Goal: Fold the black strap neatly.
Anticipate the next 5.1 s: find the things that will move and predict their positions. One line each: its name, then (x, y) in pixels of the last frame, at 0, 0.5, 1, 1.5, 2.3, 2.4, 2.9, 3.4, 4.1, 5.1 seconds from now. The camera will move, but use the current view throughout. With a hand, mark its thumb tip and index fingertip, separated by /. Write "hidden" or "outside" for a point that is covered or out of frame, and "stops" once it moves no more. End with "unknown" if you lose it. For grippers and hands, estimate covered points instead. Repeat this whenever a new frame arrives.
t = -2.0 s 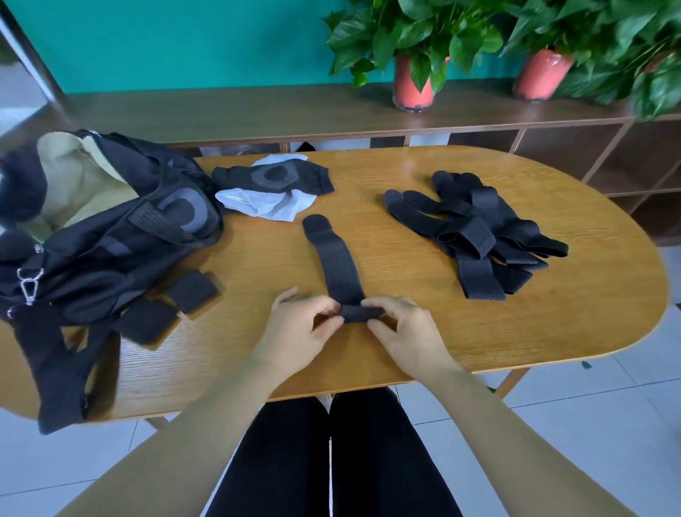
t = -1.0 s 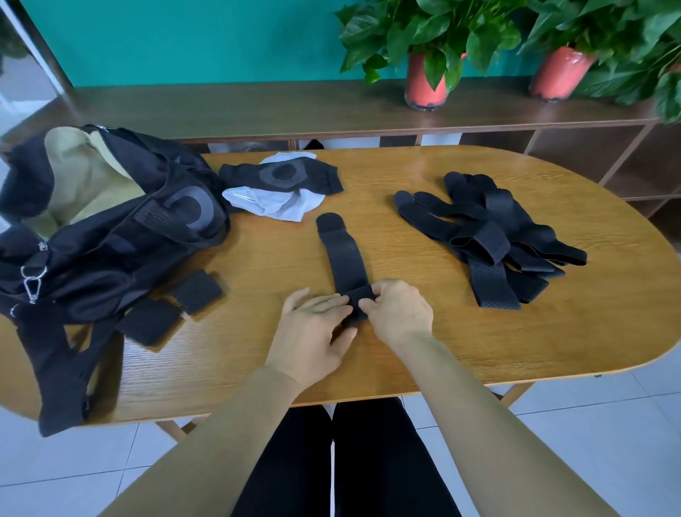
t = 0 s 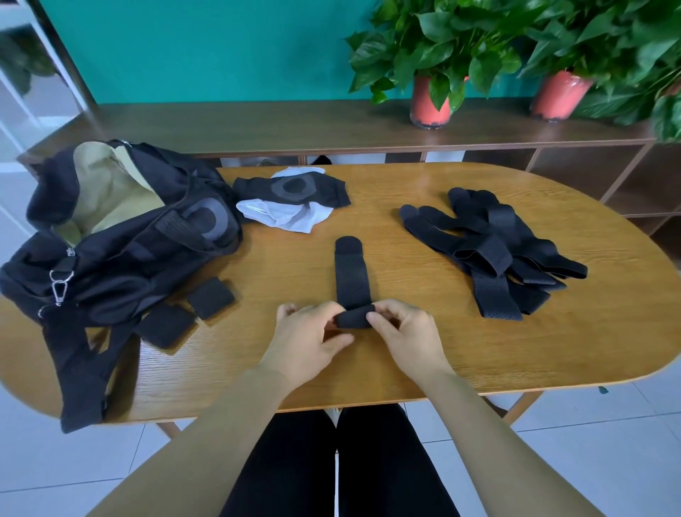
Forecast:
black elastic strap: (352, 286) (346, 279) (348, 277) (349, 291) (355, 296) (356, 297) (359, 297) (358, 313) (359, 304) (344, 302)
left hand: (351, 325)/(347, 312) (345, 299)/(329, 315) (344, 294)/(334, 288) (358, 331)/(357, 306) (339, 303)/(337, 317) (341, 304)/(336, 325) (342, 303)/(345, 297) (341, 329)/(357, 312) (346, 304)/(338, 320) (329, 302)/(340, 281)
right hand: (370, 314)/(367, 313) (366, 293)/(371, 298) (363, 291)/(378, 292) (376, 342)/(359, 313) (372, 304)/(372, 307) (375, 307)/(373, 304) (374, 304)/(375, 299) (377, 334)/(368, 316) (376, 304)/(375, 322) (355, 311)/(345, 294)

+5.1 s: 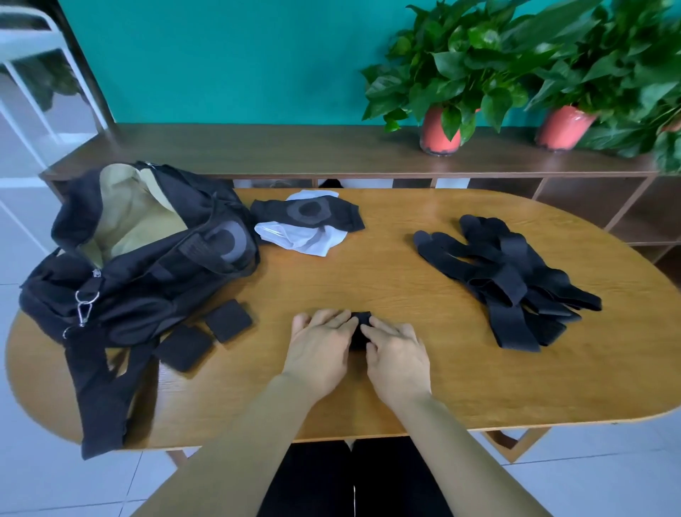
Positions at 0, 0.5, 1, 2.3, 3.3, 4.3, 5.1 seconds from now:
black elastic strap: (361, 328) (264, 301) (257, 294) (262, 301) stops
black elastic strap: (503, 281) (503, 281) (503, 281) (441, 296) (416, 288) (408, 327) (390, 329)
left hand: (346, 329)/(357, 307) (235, 349)/(252, 320) (260, 343)/(279, 323) (387, 297)/(389, 300) (421, 300)/(412, 269) (413, 386)/(404, 368) (392, 393)/(384, 364)
right hand: (372, 338)/(362, 320) (287, 316)/(265, 292) (337, 314)/(313, 281) (430, 303)/(465, 277) (425, 283)/(416, 275) (404, 314)/(403, 285) (387, 328)/(379, 304)

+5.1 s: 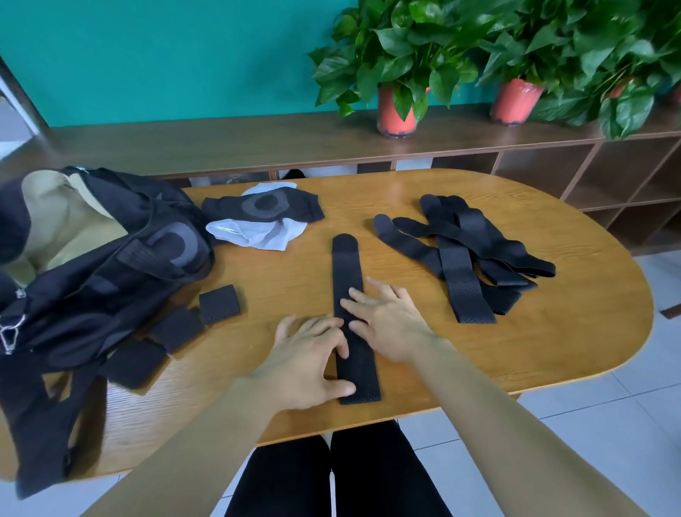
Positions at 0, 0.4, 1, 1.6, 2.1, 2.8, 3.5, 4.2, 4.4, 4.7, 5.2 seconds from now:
black elastic strap: (352, 318) (353, 318) (353, 318) (350, 308) (347, 306) (346, 307) (339, 302) (336, 301) (336, 301) (341, 308) (346, 313)
left hand: (358, 382)/(348, 354) (358, 382)/(352, 338) (358, 375)/(356, 344) (347, 346)/(336, 316) (346, 338)/(332, 306) (352, 359)/(348, 321) (327, 335)/(322, 351) (329, 326)/(325, 326) (329, 326)/(323, 308) (345, 356)/(346, 319) (330, 334)/(333, 332)
right hand: (350, 317)/(341, 293) (350, 274)/(344, 256) (372, 306)/(354, 281) (371, 346)/(377, 322) (369, 338)/(373, 325) (366, 359)/(364, 323) (360, 330)/(359, 327) (357, 329)/(356, 326) (356, 330)/(355, 333) (364, 359)/(354, 324) (364, 335)/(363, 332)

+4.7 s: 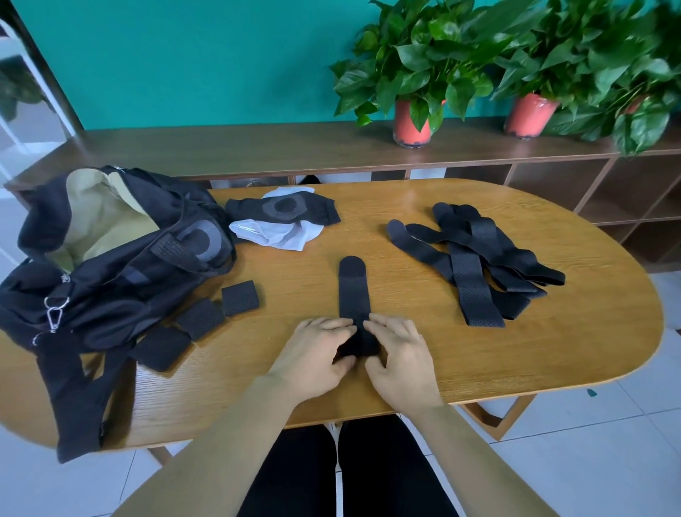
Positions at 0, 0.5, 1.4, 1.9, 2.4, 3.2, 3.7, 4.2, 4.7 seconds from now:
black elastic strap: (354, 306) (359, 310) (359, 309) (354, 318) (352, 313) (351, 312) (349, 312) (235, 297) (194, 318)
left hand: (357, 351)/(359, 317) (343, 330)/(347, 328) (346, 325)/(352, 307) (347, 335)/(349, 332) (341, 315)/(330, 336) (336, 304)/(332, 303) (327, 320)/(339, 304) (200, 322)/(213, 301) (156, 348)/(166, 325)
right hand: (375, 354)/(366, 322) (376, 332)/(375, 330) (371, 337)/(369, 333) (369, 346)/(366, 328) (370, 308)/(366, 317) (368, 310)/(368, 300) (359, 323)/(353, 308) (243, 325)/(230, 300) (212, 335)/(197, 309)

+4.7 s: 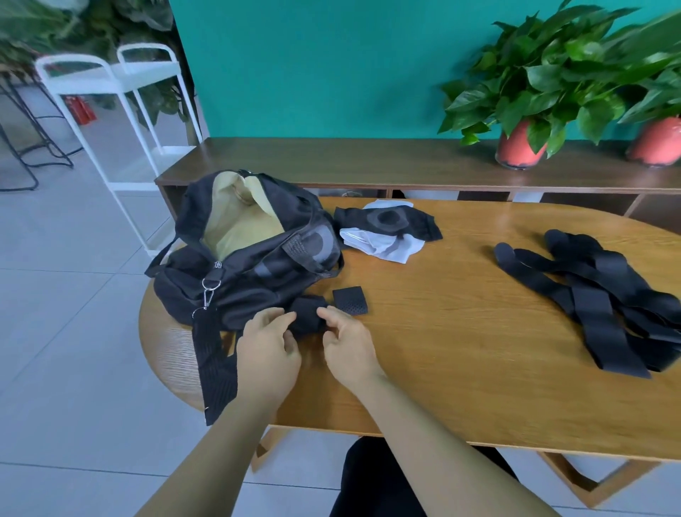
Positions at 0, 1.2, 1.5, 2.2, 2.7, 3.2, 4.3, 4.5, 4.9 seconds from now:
black elastic strap: (611, 285) (611, 285) (611, 285) (612, 287) (611, 291) (519, 321) (482, 332) (478, 328) (472, 326)
left hand: (283, 337)/(291, 317) (512, 328)/(523, 318) (538, 327)/(542, 317) (526, 303)/(529, 294) (495, 304)/(500, 292) (439, 320)/(447, 307) (492, 390)/(479, 354) (490, 389)/(479, 354) (484, 388)/(472, 353)
right hand: (331, 333)/(317, 306) (613, 339)/(612, 321) (622, 336)/(611, 324) (601, 290)/(616, 278) (604, 284)/(617, 274) (481, 305)/(528, 293) (486, 369)/(473, 331) (473, 336)/(464, 305) (459, 311)/(453, 285)

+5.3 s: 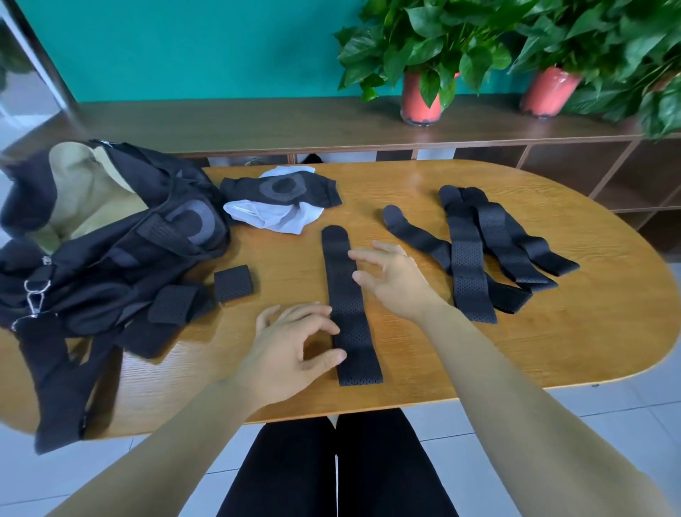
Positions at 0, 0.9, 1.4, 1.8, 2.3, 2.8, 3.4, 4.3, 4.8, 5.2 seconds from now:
black elastic strap: (348, 304) (342, 293) (342, 291) (342, 291) (341, 301) (332, 289) (334, 286) (341, 304) (336, 304) (336, 302)
left hand: (346, 356)/(341, 332) (336, 323)/(327, 302) (335, 315)/(332, 299) (336, 320)/(337, 305) (332, 362)/(343, 338) (328, 319)/(326, 332) (330, 320)/(333, 295) (330, 325)/(314, 347) (332, 323)/(325, 321) (339, 327)/(330, 297)
right hand: (357, 272)/(350, 248) (363, 317)/(363, 317) (370, 315)/(366, 316) (366, 316)/(373, 312) (366, 355)/(360, 331) (360, 311)/(364, 302) (353, 318)/(364, 304) (359, 328)/(364, 318) (351, 338)/(356, 322) (349, 340)/(348, 334)

